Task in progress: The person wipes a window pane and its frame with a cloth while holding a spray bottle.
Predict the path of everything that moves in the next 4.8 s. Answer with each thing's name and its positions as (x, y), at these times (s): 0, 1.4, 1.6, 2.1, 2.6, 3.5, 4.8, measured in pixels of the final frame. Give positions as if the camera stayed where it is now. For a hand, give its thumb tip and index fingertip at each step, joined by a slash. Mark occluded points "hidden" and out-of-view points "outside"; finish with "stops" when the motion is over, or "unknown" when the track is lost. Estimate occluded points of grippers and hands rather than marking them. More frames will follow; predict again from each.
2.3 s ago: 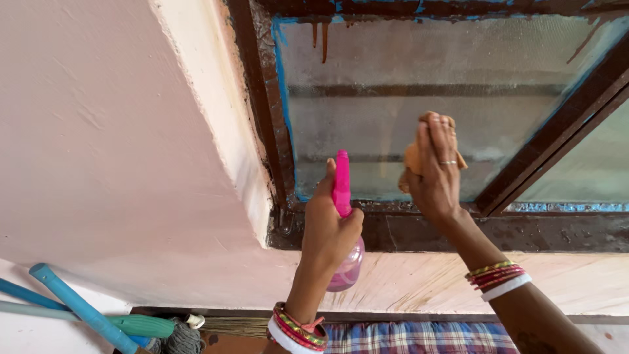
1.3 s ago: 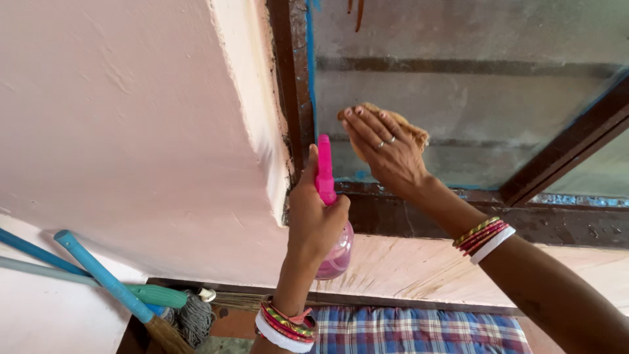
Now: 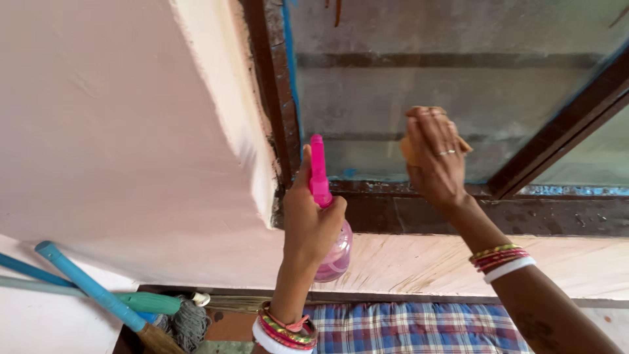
pink spray bottle: (325, 214) (395, 214) (389, 220) (363, 223) (335, 216) (302, 222) (300, 220)
orange-brown cloth: (429, 142) (495, 156) (490, 153) (422, 151) (440, 156) (336, 171) (387, 179)
left hand: (336, 201)/(307, 144) (406, 203)/(381, 149) (399, 209)/(374, 154) (373, 212)/(346, 158) (346, 206)/(326, 154) (312, 215)/(293, 164) (309, 213)/(295, 159)
right hand: (412, 150)/(410, 118) (479, 162)/(503, 132) (477, 159)/(495, 131) (411, 161)/(395, 139) (428, 168)/(422, 141) (322, 193)/(301, 174) (379, 195)/(353, 188)

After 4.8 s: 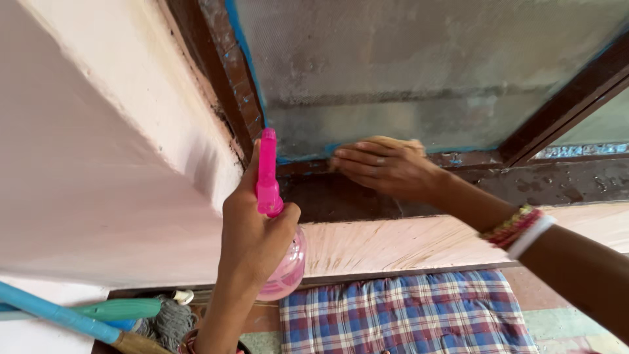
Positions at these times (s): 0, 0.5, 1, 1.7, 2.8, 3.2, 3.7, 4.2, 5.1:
pink spray bottle: (275, 218) (272, 225) (297, 222) (338, 225) (319, 222) (311, 222) (296, 229) (275, 229) (280, 215)
orange-brown cloth: (381, 152) (389, 151) (387, 150) (478, 148) (466, 147) (402, 147) (393, 151) (314, 153) (393, 149)
left hand: (286, 208)/(262, 136) (288, 215)/(267, 141) (312, 213)/(287, 139) (354, 215)/(330, 143) (333, 212)/(308, 140) (324, 212)/(292, 136) (310, 219)/(285, 143) (291, 216)/(261, 142) (295, 202)/(265, 128)
right hand: (373, 173)/(340, 167) (377, 173)/(345, 165) (379, 172)/(352, 161) (475, 175)/(448, 156) (462, 171)/(446, 149) (407, 175)/(379, 159) (397, 175)/(363, 161) (295, 185)/(273, 169) (392, 176)/(366, 166)

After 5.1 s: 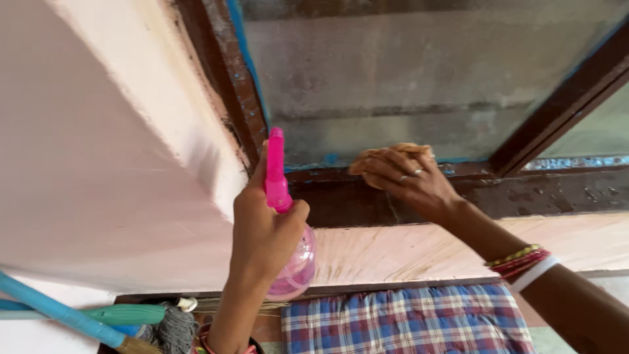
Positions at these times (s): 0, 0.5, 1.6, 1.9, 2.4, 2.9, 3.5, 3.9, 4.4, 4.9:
pink spray bottle: (283, 218) (294, 219) (283, 217) (280, 218) (304, 217) (306, 223) (315, 214) (313, 210) (339, 215) (375, 207)
orange-brown cloth: (391, 161) (365, 161) (331, 162) (323, 163) (467, 139) (365, 144) (397, 130) (450, 77) (414, 126) (436, 140)
left hand: (296, 206)/(271, 139) (306, 205)/(281, 138) (299, 203)/(272, 137) (294, 205)/(269, 137) (316, 207)/(295, 136) (321, 212)/(294, 137) (328, 202)/(299, 128) (326, 200)/(298, 121) (352, 202)/(322, 129) (386, 195)/(357, 120)
right hand: (391, 187)/(366, 176) (367, 190)/(340, 180) (337, 186)/(301, 177) (322, 189)/(294, 179) (443, 163)/(454, 132) (373, 163)/(339, 138) (394, 151)/(372, 126) (428, 102)/(421, 55) (402, 136)/(379, 118) (426, 158)/(408, 141)

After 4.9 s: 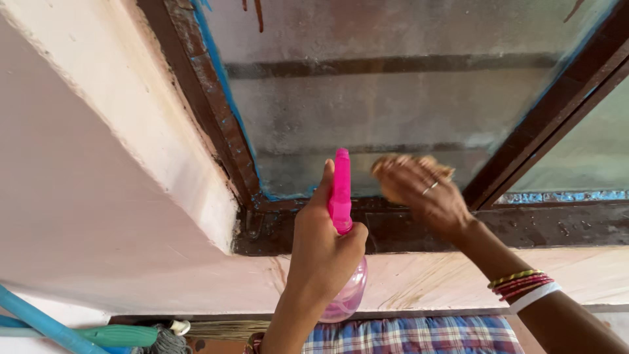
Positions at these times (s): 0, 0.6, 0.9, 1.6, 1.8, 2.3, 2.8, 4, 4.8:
pink spray bottle: (342, 238) (394, 228) (395, 225) (293, 237) (273, 239) (248, 240) (264, 242) (288, 197) (273, 164)
orange-brown cloth: (411, 175) (429, 182) (465, 115) (387, 112) (336, 147) (341, 122) (372, 144) (430, 29) outside
left hand: (352, 228)/(329, 160) (409, 212)/(384, 139) (407, 206)/(387, 141) (305, 222)/(280, 153) (286, 226)/(264, 157) (263, 229)/(244, 148) (279, 230)/(261, 154) (301, 181)/(272, 87) (296, 126)/(274, 15)
right hand: (404, 190)/(384, 175) (430, 196)/(403, 179) (450, 141)/(465, 96) (375, 147)/(372, 98) (339, 170)/(310, 141) (334, 143)/(313, 111) (373, 170)/(359, 136) (413, 71)/outside (437, 13)/outside

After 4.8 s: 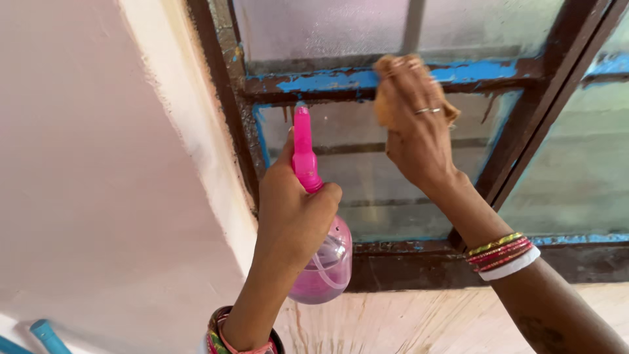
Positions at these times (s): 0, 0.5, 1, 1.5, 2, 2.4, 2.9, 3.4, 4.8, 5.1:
pink spray bottle: (313, 208) (323, 185) (321, 108) (339, 100) (341, 15) outside outside outside outside outside
orange-brown cloth: (408, 96) (441, 66) outside outside outside outside outside outside outside outside
left hand: (327, 188)/(315, 132) (345, 157)/(338, 134) (343, 69)/(333, 55) (366, 60)/(352, 48) outside outside outside outside outside outside
right hand: (406, 119)/(392, 69) (439, 88)/(416, 38) (409, 16)/outside (460, 1)/outside outside outside outside outside outside outside

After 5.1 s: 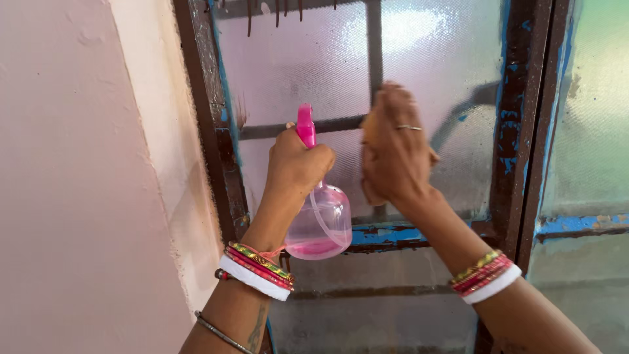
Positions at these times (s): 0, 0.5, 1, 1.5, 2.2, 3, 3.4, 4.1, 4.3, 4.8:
pink spray bottle: (314, 185) (313, 187) (314, 186) (315, 189) (315, 189) (343, 195) (272, 190) stops
orange-brown cloth: (389, 144) (438, 143) (390, 155) (392, 145) (417, 126) (418, 129) (416, 126) (331, 147) (369, 139) (351, 145)
left hand: (326, 157)/(314, 167) (325, 157)/(317, 152) (324, 159)/(314, 161) (324, 158)/(314, 162) (321, 161)/(314, 153) (352, 160)/(347, 151) (277, 159)/(266, 139) (273, 157)/(266, 155) (272, 157)/(267, 153) (270, 158)/(266, 149)
right hand: (376, 138)/(389, 85) (421, 145)/(434, 92) (377, 160)/(371, 111) (384, 136)/(396, 86) (410, 124)/(422, 79) (409, 126)/(420, 84) (409, 126)/(426, 75) (316, 149)/(322, 97) (354, 145)/(354, 99) (341, 138)/(357, 89)

